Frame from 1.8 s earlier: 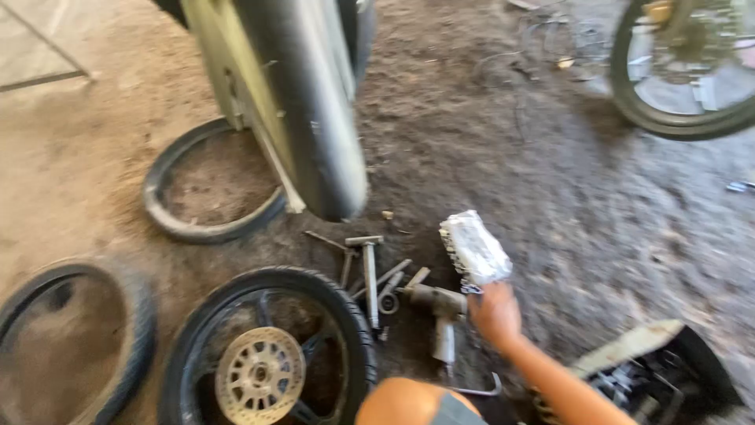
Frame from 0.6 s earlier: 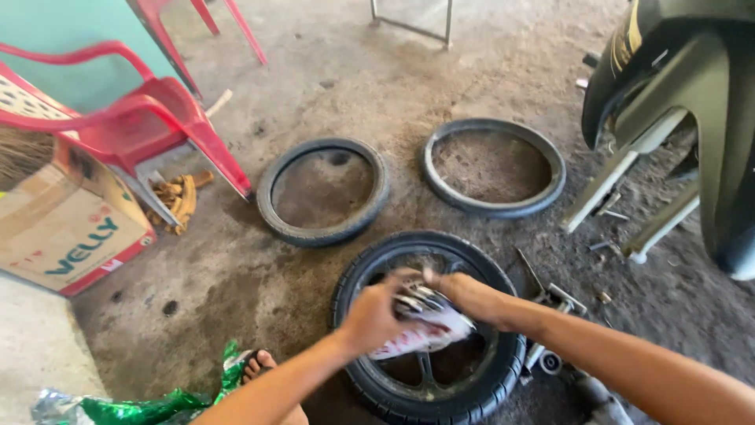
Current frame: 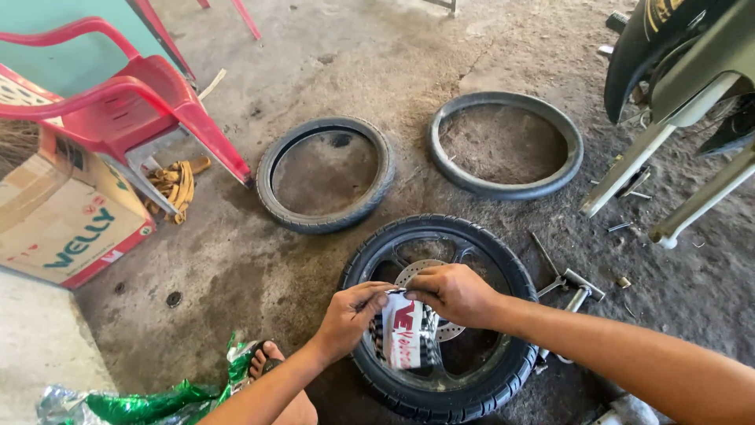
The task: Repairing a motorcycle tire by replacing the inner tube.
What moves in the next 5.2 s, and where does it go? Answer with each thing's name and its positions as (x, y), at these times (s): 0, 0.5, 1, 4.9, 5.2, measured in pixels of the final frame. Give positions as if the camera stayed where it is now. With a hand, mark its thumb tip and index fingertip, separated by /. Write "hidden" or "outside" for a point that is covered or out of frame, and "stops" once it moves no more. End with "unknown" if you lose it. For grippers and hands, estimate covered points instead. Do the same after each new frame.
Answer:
checkered plastic tube package: (403, 332) (390, 334) (430, 350) (389, 346) (414, 342)
left hand: (387, 298)/(394, 287) (390, 291)/(389, 287) (401, 307)/(388, 301) (379, 342)/(382, 305) (371, 302)/(374, 313)
right hand: (412, 297)/(410, 289) (414, 307)/(409, 293) (407, 313)/(414, 299) (434, 332)/(426, 327) (435, 294)/(431, 294)

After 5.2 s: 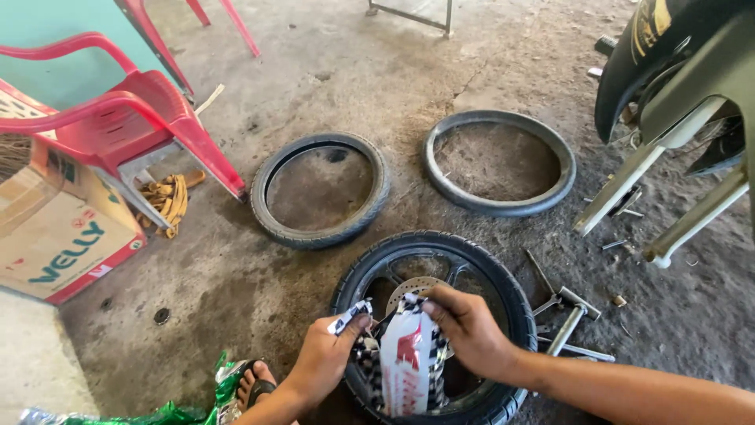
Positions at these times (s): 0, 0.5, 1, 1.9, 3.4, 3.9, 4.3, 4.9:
checkered plastic tube package: (405, 358) (443, 280) (436, 307) (420, 320) (392, 316) (406, 322) (391, 334) (396, 329)
new black inner tube: hidden hidden hidden hidden (393, 307) (395, 317) (379, 322) (399, 329)
left hand: (361, 318)/(364, 329) (342, 344)/(335, 315) (417, 330)/(408, 290) (403, 333)/(397, 282) (417, 354)/(389, 274) (420, 352)/(401, 281) (392, 347)/(394, 299) (400, 351)/(399, 317)
right hand: (425, 307)/(421, 308) (494, 221)/(482, 222) (446, 252)/(428, 249) (414, 256)/(402, 253) (391, 302)/(398, 265) (413, 292)/(397, 269) (412, 319)/(386, 280) (402, 310)/(393, 297)

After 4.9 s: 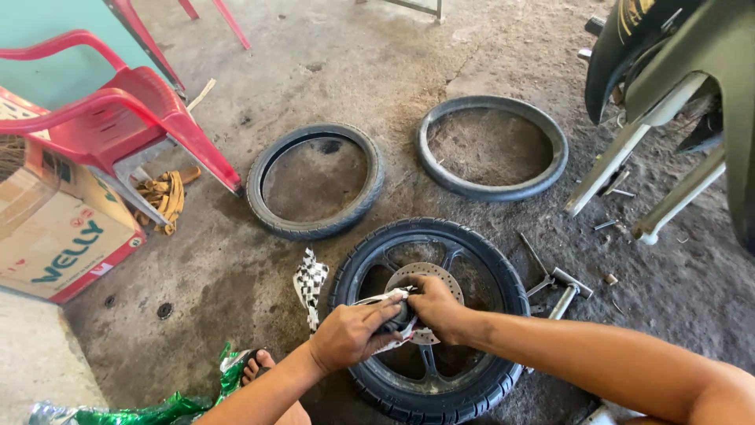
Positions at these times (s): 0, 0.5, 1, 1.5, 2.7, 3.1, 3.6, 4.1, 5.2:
checkered plastic tube package: (395, 316) (379, 334) (370, 352) (335, 296) (340, 232) stops
new black inner tube: (398, 316) (364, 296) (366, 321) (404, 274) (440, 266) (398, 282) (389, 275) (440, 281) (455, 269)
left hand: (399, 337)/(397, 304) (343, 265)/(357, 265) (374, 284)/(371, 272) (400, 331)/(396, 291) (364, 327)/(357, 305) (388, 303)/(374, 264) (329, 281)/(315, 265) (366, 333)/(330, 313) (352, 337)/(346, 272)
right hand: (401, 298)/(392, 286) (405, 294)/(384, 252) (388, 315)/(382, 241) (400, 274)/(401, 264) (459, 245)/(461, 246) (429, 270)/(422, 280) (458, 244)/(456, 230) (477, 246)/(465, 233) (533, 218)/(516, 232)

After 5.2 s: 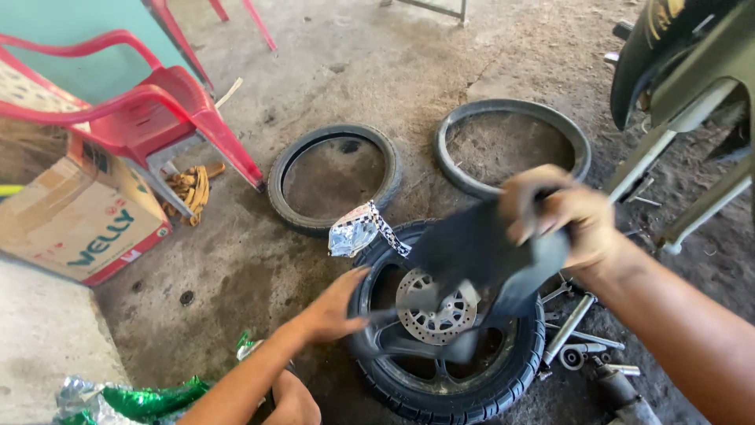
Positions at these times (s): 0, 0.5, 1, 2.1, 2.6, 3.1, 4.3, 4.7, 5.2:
checkered plastic tube package: (356, 230) (356, 230) (343, 236) (161, 402) (207, 345) stops
new black inner tube: (472, 266) (460, 289) (416, 342) (469, 338) (409, 346) (407, 352) (400, 342) stops
small clear plastic bag: hidden hidden hidden hidden (354, 266) (467, 307) (419, 308) (422, 308) (431, 287)
left hand: (366, 331)/(363, 268) (426, 311)/(441, 310) (415, 369)/(394, 374) (277, 373)/(266, 378) (388, 333)/(376, 289) (422, 307)/(425, 302) (412, 299)/(410, 293) (417, 306)/(413, 297) (401, 300)/(414, 316)
right hand: (551, 219)/(533, 232) (467, 213)/(450, 188) (372, 267)/(370, 265) (221, 367)/(223, 364) (354, 265)/(359, 261) (477, 303)/(471, 299) (419, 290)/(412, 295) (421, 279)/(409, 284) (432, 261)/(425, 271)

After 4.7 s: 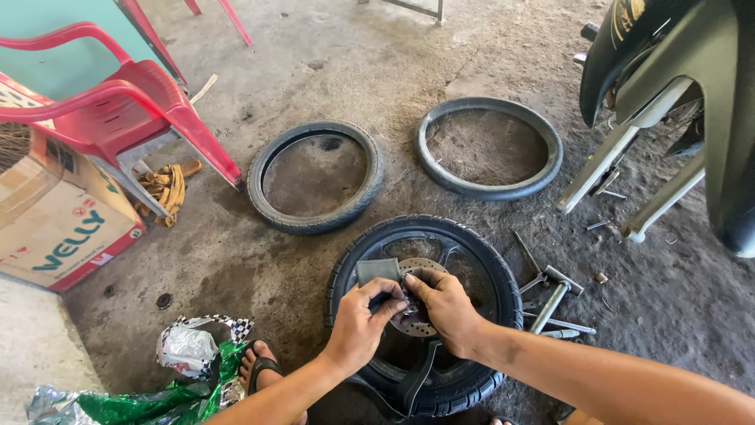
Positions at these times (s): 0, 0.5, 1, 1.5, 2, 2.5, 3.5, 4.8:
new black inner tube: (389, 340) (393, 339) (411, 344) (437, 334) (437, 336) (442, 336) stops
small clear plastic bag: (409, 305) (418, 283) (411, 266) (426, 279) stops
left hand: (405, 304)/(401, 295) (389, 298)/(402, 313) (400, 240)/(423, 240) (408, 258)/(430, 244) (403, 257)/(427, 243) (405, 257)/(428, 245) (401, 257)/(423, 242) (399, 256)/(421, 242)
right hand: (408, 276)/(397, 282) (419, 258)/(412, 268) (406, 269)/(404, 257) (425, 295)/(421, 270) (426, 283)/(425, 273) (422, 287)/(426, 275) (425, 287)/(424, 274) (427, 282)/(422, 275)

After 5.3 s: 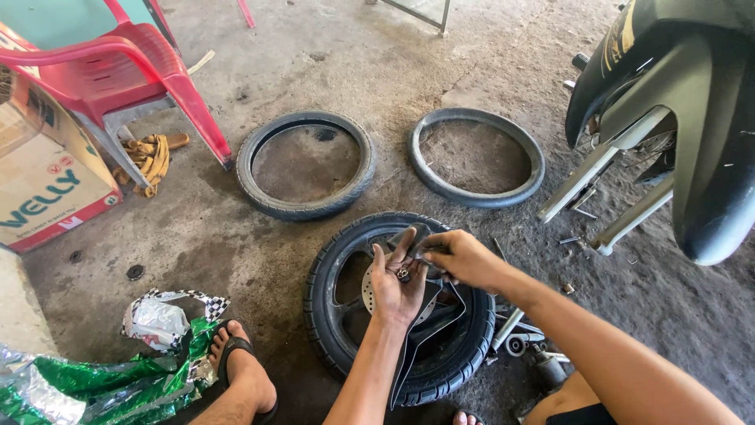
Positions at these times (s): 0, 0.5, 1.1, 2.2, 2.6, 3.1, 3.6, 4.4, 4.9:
small clear plastic bag: (419, 255) (417, 115) (371, 201) stops
left hand: (374, 246)/(413, 233) (369, 244)/(418, 234) (355, 247)/(412, 231) (359, 247)/(414, 234) (407, 254)/(409, 235) (412, 259)/(408, 235) (408, 257)/(405, 233) (405, 259)/(408, 237) (365, 249)/(408, 237)
right hand: (424, 256)/(420, 255) (443, 232)/(442, 218) (444, 245)/(443, 242) (409, 283)/(407, 270) (436, 230)/(440, 226) (442, 236)/(448, 234) (444, 235)/(443, 237) (438, 255)/(433, 246) (423, 255)/(424, 243)

